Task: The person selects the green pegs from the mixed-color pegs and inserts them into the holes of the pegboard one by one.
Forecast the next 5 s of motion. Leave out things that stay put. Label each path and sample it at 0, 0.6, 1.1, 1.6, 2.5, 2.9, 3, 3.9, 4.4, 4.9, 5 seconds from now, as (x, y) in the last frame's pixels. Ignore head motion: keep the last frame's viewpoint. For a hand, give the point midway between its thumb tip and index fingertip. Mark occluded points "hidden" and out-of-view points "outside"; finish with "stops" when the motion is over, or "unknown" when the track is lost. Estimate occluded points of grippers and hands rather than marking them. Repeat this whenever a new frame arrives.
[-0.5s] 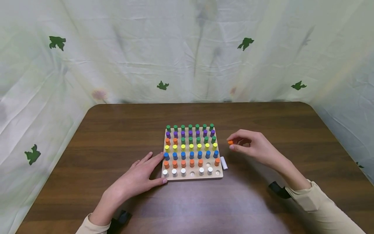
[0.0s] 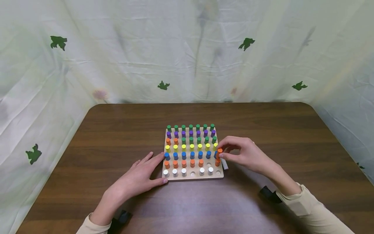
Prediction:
orange peg: (220, 151) (212, 161) (210, 162) stops
white peg: (225, 164) hidden hidden hidden (224, 163) (226, 160) (226, 160) (222, 170) stops
right hand: (213, 154) (206, 162) (204, 164) (208, 161) (217, 161) (219, 161) (219, 161) (216, 170) stops

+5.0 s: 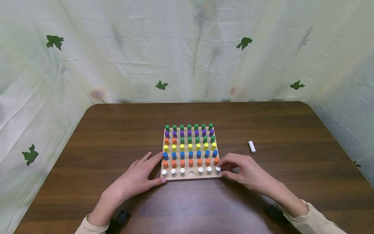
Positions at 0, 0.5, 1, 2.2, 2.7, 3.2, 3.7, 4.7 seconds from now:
white peg: (252, 147) (252, 147) (252, 147) (242, 154) (232, 171) (212, 179) (197, 174) (192, 171)
right hand: (215, 170) (237, 151) (245, 143) (235, 154) (225, 171) (207, 179) (191, 174) (186, 172)

